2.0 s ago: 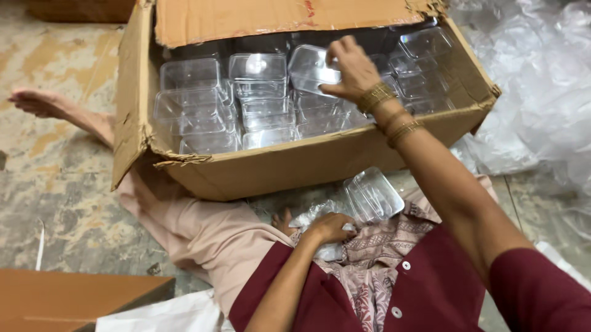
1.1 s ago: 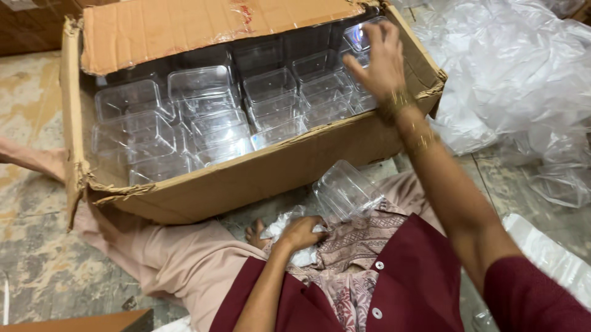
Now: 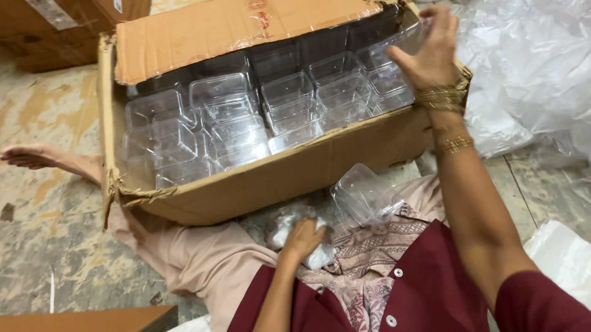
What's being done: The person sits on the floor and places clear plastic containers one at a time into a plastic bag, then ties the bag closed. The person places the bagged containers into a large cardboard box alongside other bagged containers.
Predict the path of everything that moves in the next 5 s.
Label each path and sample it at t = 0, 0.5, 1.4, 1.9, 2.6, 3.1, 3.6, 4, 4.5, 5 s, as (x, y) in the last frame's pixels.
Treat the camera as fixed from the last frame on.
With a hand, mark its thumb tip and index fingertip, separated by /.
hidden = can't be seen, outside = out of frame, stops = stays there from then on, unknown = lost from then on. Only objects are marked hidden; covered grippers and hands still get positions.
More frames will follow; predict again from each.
bunch of thin plastic bags: (303, 240) (348, 222) (381, 245) (397, 252) (392, 255) (394, 251) (397, 253) stops
clear plastic container: (406, 46) (409, 182) (429, 183) stops
clear plastic container: (399, 53) (407, 187) (443, 189) stops
left hand: (325, 228)/(317, 223) (325, 183)/(330, 179) (371, 206)/(371, 220) (392, 213)/(392, 211) (399, 216)/(393, 223) (395, 209)/(385, 222) (396, 215)/(390, 222) (395, 217)/(390, 222) (394, 210)/(389, 225) (393, 210)/(391, 218)
right hand: (392, 51)/(428, 13) (396, 202)/(400, 161) (405, 240)/(400, 226) (417, 228)/(421, 219) (413, 226)/(408, 223) (411, 224)/(407, 216) (411, 226)/(407, 215) (412, 223)/(410, 213) (407, 225)/(410, 221) (410, 221)/(405, 213)

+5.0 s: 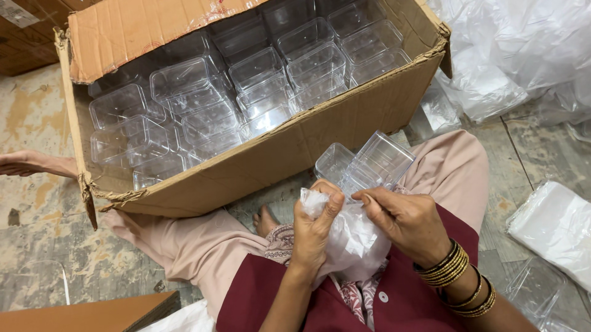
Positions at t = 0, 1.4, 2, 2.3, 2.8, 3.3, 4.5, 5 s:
bunch of thin plastic bags: (351, 238) (354, 245) (352, 263) (356, 247) (294, 192) (306, 178) (334, 211) (347, 212)
clear plastic container: (380, 161) (380, 161) (380, 161) (380, 161) (369, 172) (367, 196) (557, 120) (557, 120)
thin clear plastic bag: hidden hidden (363, 246) (381, 212) (353, 195) (359, 206) (557, 120) (557, 120)
left hand: (343, 194)/(343, 203) (336, 209)/(340, 219) (348, 233)/(355, 222) (338, 219)/(345, 214) (342, 159)/(342, 160) (339, 177)/(337, 175) (316, 179)/(326, 178) (330, 182)/(331, 181)
right hand: (364, 204)/(360, 195) (366, 203)/(369, 198) (385, 215)/(380, 212) (423, 209)/(411, 178) (402, 166)/(384, 144) (381, 193)/(371, 167) (497, 77)/(516, 61) (361, 178)/(359, 182)

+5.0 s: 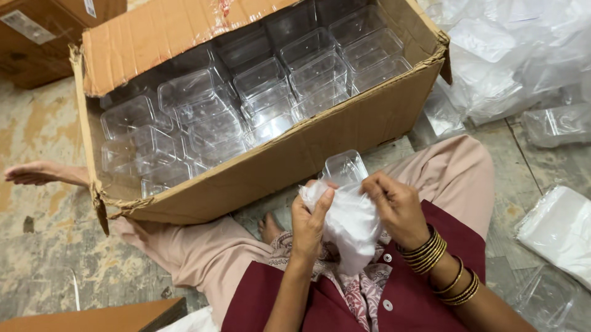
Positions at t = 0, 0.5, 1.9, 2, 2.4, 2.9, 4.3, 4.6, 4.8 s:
bunch of thin plastic bags: (349, 221) (352, 227) (358, 246) (359, 252) (299, 198) (293, 211) (332, 211) (331, 214) (331, 218)
clear plastic container: (345, 170) (345, 170) (345, 170) (345, 170) (345, 170) (356, 179) (364, 175) (356, 181) (355, 184)
thin clear plastic bag: hidden hidden (370, 219) (378, 218) (364, 195) (350, 191) stops
left hand: (331, 191)/(333, 191) (341, 193)/(342, 191) (347, 213)/(339, 217) (355, 218)/(347, 223) (344, 183)/(342, 167) (336, 181)/(326, 166) (327, 169)/(329, 162) (327, 173)/(324, 168) (327, 176)/(331, 177)
right hand: (362, 187)/(361, 191) (361, 196)/(357, 196) (396, 193)/(384, 194) (409, 200)/(397, 195) (396, 174)/(390, 164) (363, 163)/(357, 154) (380, 173)/(371, 148) (378, 172)/(371, 158) (378, 170)/(376, 165)

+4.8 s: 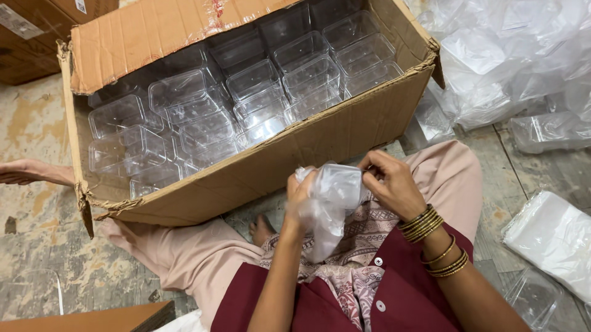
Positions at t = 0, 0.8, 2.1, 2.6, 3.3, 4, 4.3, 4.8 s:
bunch of thin plastic bags: (319, 221) (329, 226) (324, 222) (329, 222) (330, 223) (332, 240) (289, 210) (322, 223)
clear plastic container: (339, 187) (358, 237) hidden hidden hidden hidden hidden hidden
thin clear plastic bag: (336, 194) (351, 239) hidden hidden hidden hidden hidden hidden
thin clear plastic bag: hidden hidden hidden hidden hidden (351, 203) (347, 204) (336, 198)
left hand: (316, 179)/(320, 180) (332, 203)/(337, 213) (312, 192)/(311, 194) (320, 195)/(319, 197) (320, 192)/(317, 197) (332, 214)/(337, 210) (336, 203)/(340, 177) (321, 180)/(323, 162)
right hand: (366, 174)/(364, 169) (391, 202)/(389, 204) (337, 195)/(340, 193) (340, 196)/(339, 196) (340, 195)/(337, 193) (371, 200)/(367, 181) (369, 204)/(367, 178) (368, 184)/(355, 163)

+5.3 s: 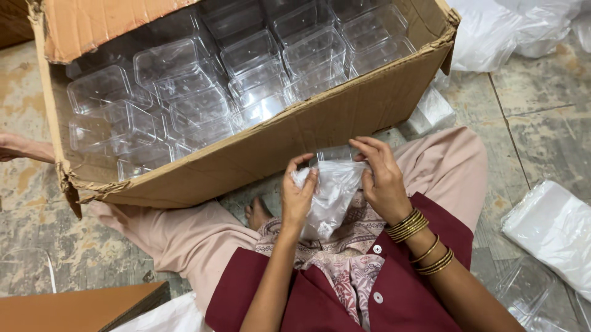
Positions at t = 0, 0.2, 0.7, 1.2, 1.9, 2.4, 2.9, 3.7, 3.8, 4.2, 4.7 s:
bunch of thin plastic bags: (319, 212) (319, 212) (313, 212) (315, 195) (318, 202) (297, 204) (317, 202) (322, 206) (322, 207) (322, 211) (324, 232)
clear plastic container: (338, 169) (338, 170) (330, 181) (350, 213) outside hidden hidden hidden hidden hidden hidden
thin clear plastic bag: (336, 186) (335, 187) (330, 185) (355, 211) outside hidden hidden hidden hidden hidden hidden
left hand: (316, 169)/(313, 157) (316, 171)/(312, 164) (315, 173)/(312, 169) (318, 178)/(316, 178) (299, 177)/(307, 179) (273, 175)/(276, 180) (301, 177)/(300, 179) (311, 181)/(312, 180) (313, 180)/(312, 179) (314, 183)/(313, 181) (324, 199)/(327, 197)
right hand: (370, 172)/(355, 141) (368, 171)/(352, 137) (349, 177)/(341, 165) (393, 172)/(392, 176) (485, 32)/(497, 15) (327, 196)/(335, 168) (331, 170)/(329, 157) (336, 176)/(333, 181) (336, 176)/(334, 179) (330, 185)/(331, 184) (366, 167)/(357, 166)

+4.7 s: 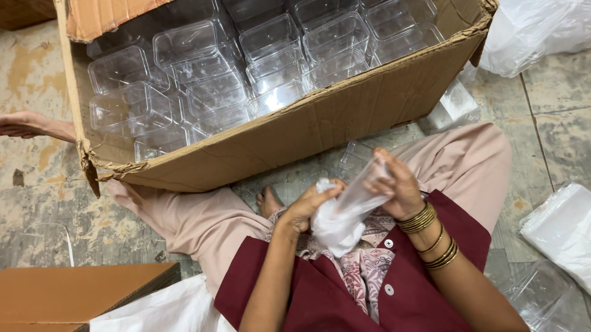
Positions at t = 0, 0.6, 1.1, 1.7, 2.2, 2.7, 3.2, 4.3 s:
bunch of thin plastic bags: (334, 224) (306, 188) (306, 191) (310, 188) (297, 206) (279, 214) (264, 201) (264, 198)
clear plastic container: (356, 160) (347, 174) (336, 190) (338, 192) (513, 81) outside hidden hidden
clear plastic container: hidden hidden hidden hidden hidden (258, 20) (229, 13) (306, 193)
thin clear plastic bag: (364, 189) (342, 184) (333, 195) (333, 195) (483, 87) outside hidden hidden
left hand: (337, 191)/(339, 189) (330, 168)/(330, 165) (323, 165)/(325, 171) (308, 163)/(310, 159) (298, 171)/(301, 184) (290, 178)/(288, 187) (281, 176)/(276, 175) (293, 185)/(286, 171)
right hand: (381, 161)/(372, 160) (372, 166)/(359, 148) (358, 179)/(344, 165) (343, 177)/(339, 164) (542, 114)/(535, 119) outside (223, 37)/(215, 2) (307, 163)/(305, 152)

